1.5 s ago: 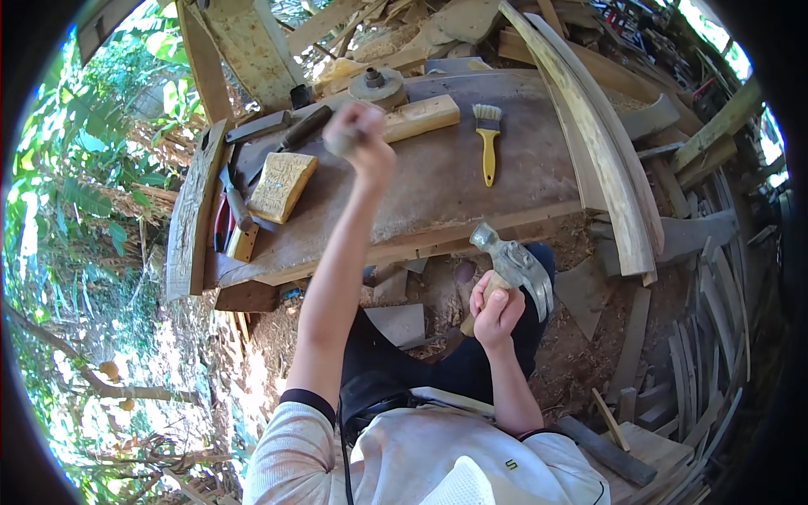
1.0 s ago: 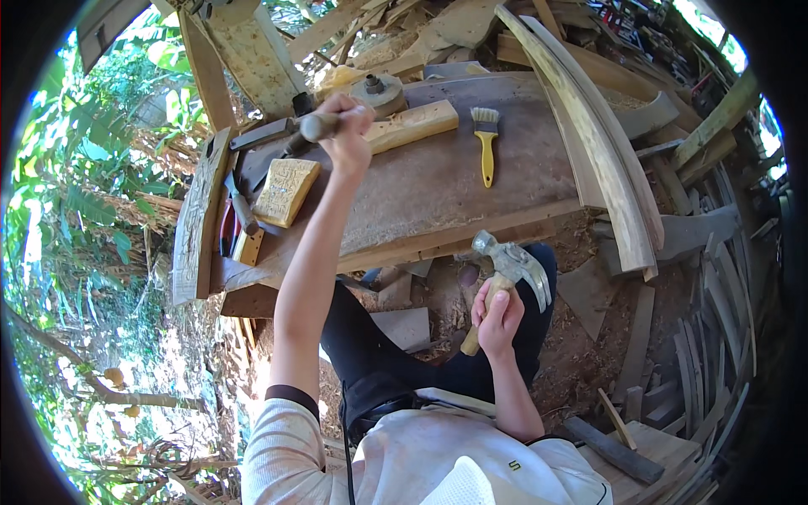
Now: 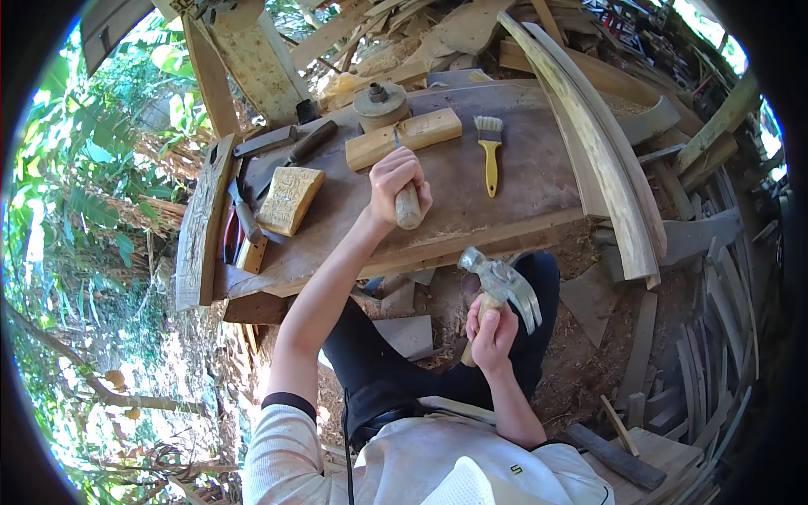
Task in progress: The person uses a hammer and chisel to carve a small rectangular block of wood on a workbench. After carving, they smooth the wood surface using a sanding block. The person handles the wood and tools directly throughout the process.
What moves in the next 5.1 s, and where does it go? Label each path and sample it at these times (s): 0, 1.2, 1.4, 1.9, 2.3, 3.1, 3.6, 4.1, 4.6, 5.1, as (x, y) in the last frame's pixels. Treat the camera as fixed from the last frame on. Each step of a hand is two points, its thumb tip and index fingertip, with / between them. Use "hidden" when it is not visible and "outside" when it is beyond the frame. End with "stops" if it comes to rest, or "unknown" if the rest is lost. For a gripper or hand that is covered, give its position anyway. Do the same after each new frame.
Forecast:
claw hammer with wooden handle: (491, 302) (480, 322) (490, 324) (481, 326) (486, 319) (498, 329) (529, 164) (537, 150) (541, 164) (541, 164)
narrow chisel with brown wooden handle: (403, 181) (404, 194) (390, 163) (376, 130) (370, 128) (372, 207) (374, 198) (377, 198) (376, 205) (376, 205)
left hand: (423, 184)/(413, 184) (433, 190)/(423, 189) (416, 159)/(415, 141) (406, 127)/(389, 123) (397, 124)/(383, 121) (415, 201)/(405, 178) (404, 188)/(392, 171) (403, 187)/(392, 171) (374, 232)/(357, 202) (365, 256)/(339, 241)
right hand: (493, 308)/(472, 311) (456, 317)/(460, 305) (475, 328)/(469, 325) (472, 328)/(465, 326) (485, 324)/(472, 326) (501, 321)/(484, 323) (523, 176)/(530, 169) (527, 146)/(533, 134) (460, 307)/(464, 302) (489, 320)/(496, 319)

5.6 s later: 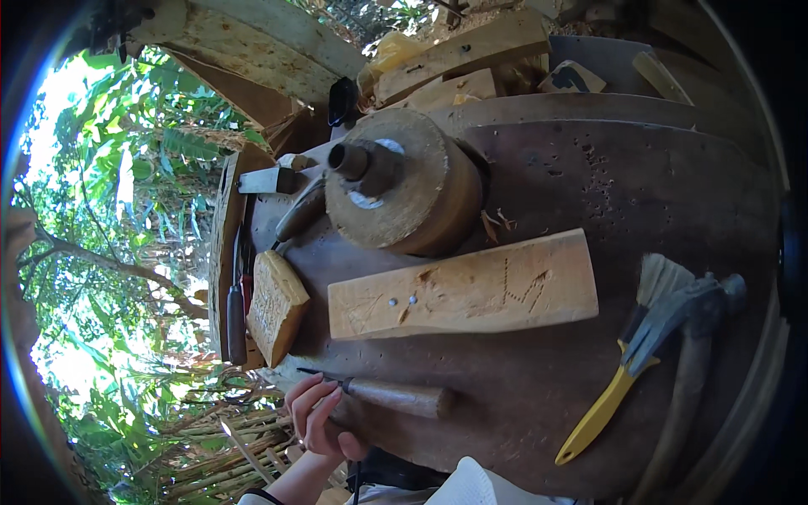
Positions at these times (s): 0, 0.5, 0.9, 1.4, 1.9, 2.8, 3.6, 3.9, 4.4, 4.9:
long rectangular wood block: (465, 290) (465, 290) (451, 328) (497, 374) (504, 386) (491, 363) (509, 406) (528, 405) (512, 402) (514, 390)
round brown sanding pad: hidden (496, 370) (495, 450) (457, 404) (501, 388) (475, 379) (510, 392) (602, 422) (503, 398) (467, 385)
left hand: (348, 432)/(334, 392) (371, 365)/(328, 314) (401, 367)/(350, 323) (447, 426)/(419, 376) (435, 423)/(428, 372) (431, 407)/(422, 354) (445, 443)/(428, 397) (452, 434)/(440, 387) (440, 436)/(436, 396) (443, 432)/(442, 380)
right hand: (558, 371)/(565, 371) (493, 367)/(501, 362) (487, 492)/(498, 490) (419, 460)/(390, 446) (443, 438)/(416, 419) (446, 429)/(436, 407) (443, 438)/(431, 422) (520, 450)/(517, 428) (471, 453)/(466, 426) (437, 437)/(426, 415)

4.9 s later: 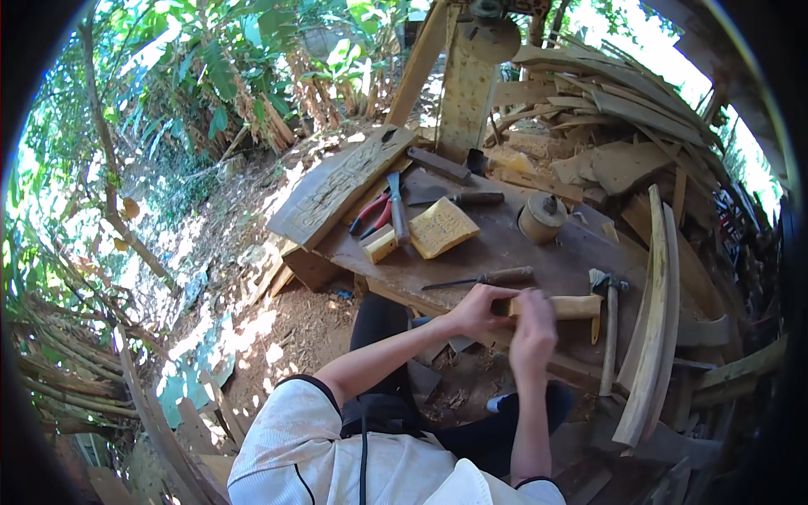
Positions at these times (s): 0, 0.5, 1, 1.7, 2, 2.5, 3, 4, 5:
long rectangular wood block: (550, 307) (553, 305) (551, 288) (544, 289) (544, 289) (544, 289) (537, 284) (535, 291) (530, 291)
round brown sanding pad: (532, 302) (570, 301) (553, 297) (533, 295) (545, 292) (558, 292) (545, 291) (525, 297) (560, 282)
left hand: (516, 326)/(526, 294) (517, 325)/(526, 289) (518, 301)/(521, 279) (508, 300)/(512, 278) (510, 303)/(513, 278) (514, 325)/(516, 285) (511, 321)/(519, 285) (504, 315)/(507, 289) (505, 310)/(505, 284)
right hand: (531, 312)/(530, 298) (548, 311)/(551, 293) (539, 309)/(541, 292) (533, 302)/(535, 286) (542, 299)/(546, 284) (553, 294)/(554, 283) (539, 298)/(538, 285) (519, 305)/(517, 292) (540, 289)/(540, 277)

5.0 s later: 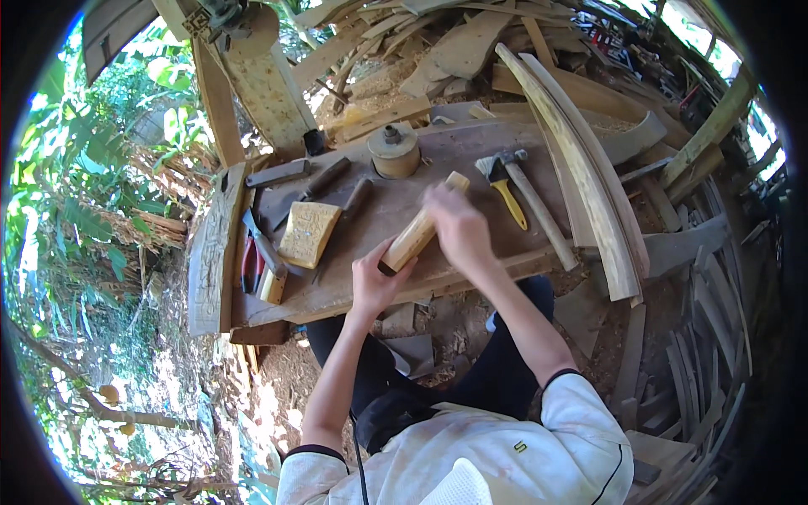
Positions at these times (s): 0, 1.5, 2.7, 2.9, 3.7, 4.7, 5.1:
round brown sanding pad: (443, 199) (443, 217) (440, 225) (440, 225) (449, 217) stops
right hand: (427, 220)/(420, 209) (431, 228)/(427, 215) (423, 244)/(419, 229) (423, 245)/(420, 229) (435, 231)/(434, 217) (433, 232)/(430, 219) (440, 235)/(436, 222)

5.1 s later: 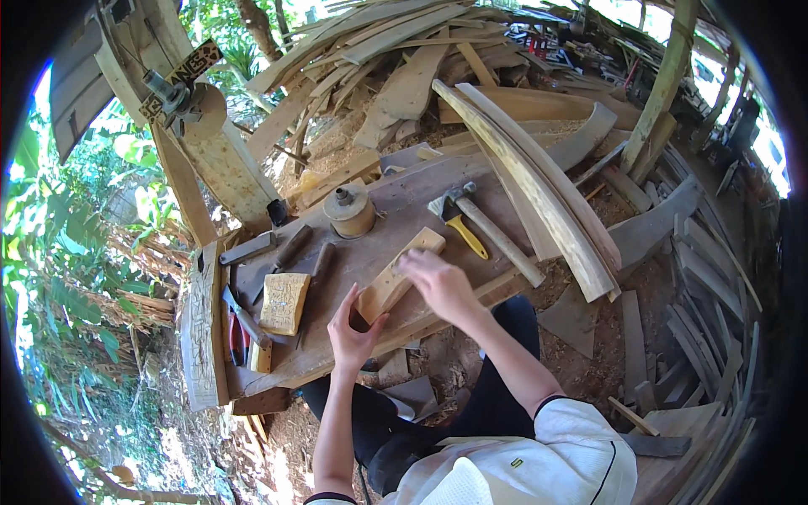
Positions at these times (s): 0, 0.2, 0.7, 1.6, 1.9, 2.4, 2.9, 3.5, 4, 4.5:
long rectangular wood block: (399, 275) (399, 275) (397, 276) (392, 275) (391, 274) (392, 277) (365, 298) (361, 306) stops
round brown sanding pad: (412, 264) (393, 284) (407, 265) (391, 275) (406, 253) (423, 236) (398, 270) (404, 272) (401, 266) (402, 277)
left hand: (384, 316)/(355, 286) (385, 317)/(355, 285) (385, 316)/(355, 285) (382, 316)/(353, 287) (381, 316)/(353, 287) (378, 316)/(354, 288) (388, 300)/(366, 266) (395, 299)/(372, 272) stops
right hand: (405, 283)/(399, 272) (392, 298)/(382, 287) (394, 291)/(388, 280) (388, 289)/(379, 277) (397, 263)/(391, 253) (407, 249)/(401, 238) (388, 283)/(385, 270) (403, 282)/(400, 264) (402, 284)/(395, 258) (405, 289)/(398, 266)

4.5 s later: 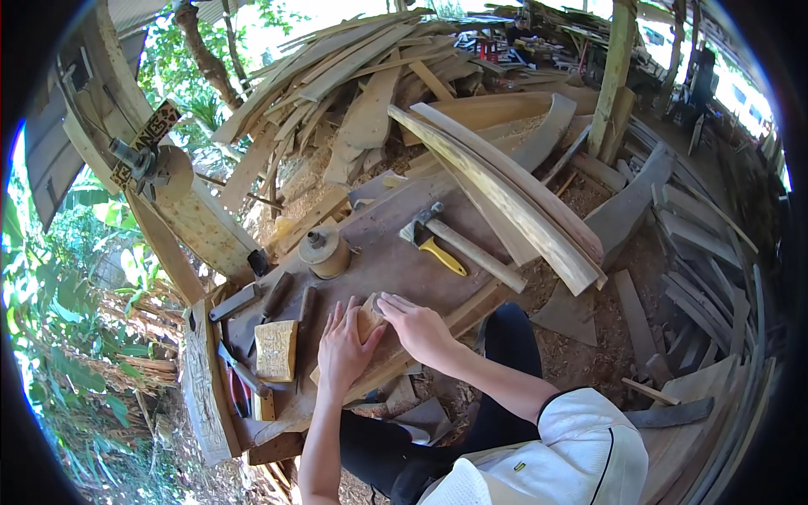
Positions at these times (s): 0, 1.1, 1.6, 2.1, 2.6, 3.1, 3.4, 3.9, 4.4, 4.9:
long rectangular wood block: (350, 340) (351, 339) (350, 341) (350, 337) (342, 303) (289, 362) (303, 378) (316, 379) (318, 384) (326, 385)
round brown sanding pad: (388, 307) (381, 296) (387, 297) (393, 303) (381, 291) (321, 356) (308, 364) (320, 363) (335, 354) (340, 353)
left hand: (382, 329)/(357, 306) (378, 327)/(353, 309) (381, 324)/(356, 305) (380, 324)/(353, 305) (358, 322)/(322, 297) (276, 359)/(252, 338) (278, 402)/(254, 369) (291, 388)/(268, 373) (317, 383)/(286, 370) (324, 386)/(291, 376)
right hand: (393, 318)/(382, 297) (385, 314)/(377, 295) (388, 310)/(378, 291) (396, 310)/(387, 295) (386, 306)/(375, 289) (334, 367)/(318, 352) (328, 377)/(310, 360) (338, 367)/(320, 354) (342, 360)/(332, 355) (352, 363)/(336, 350)

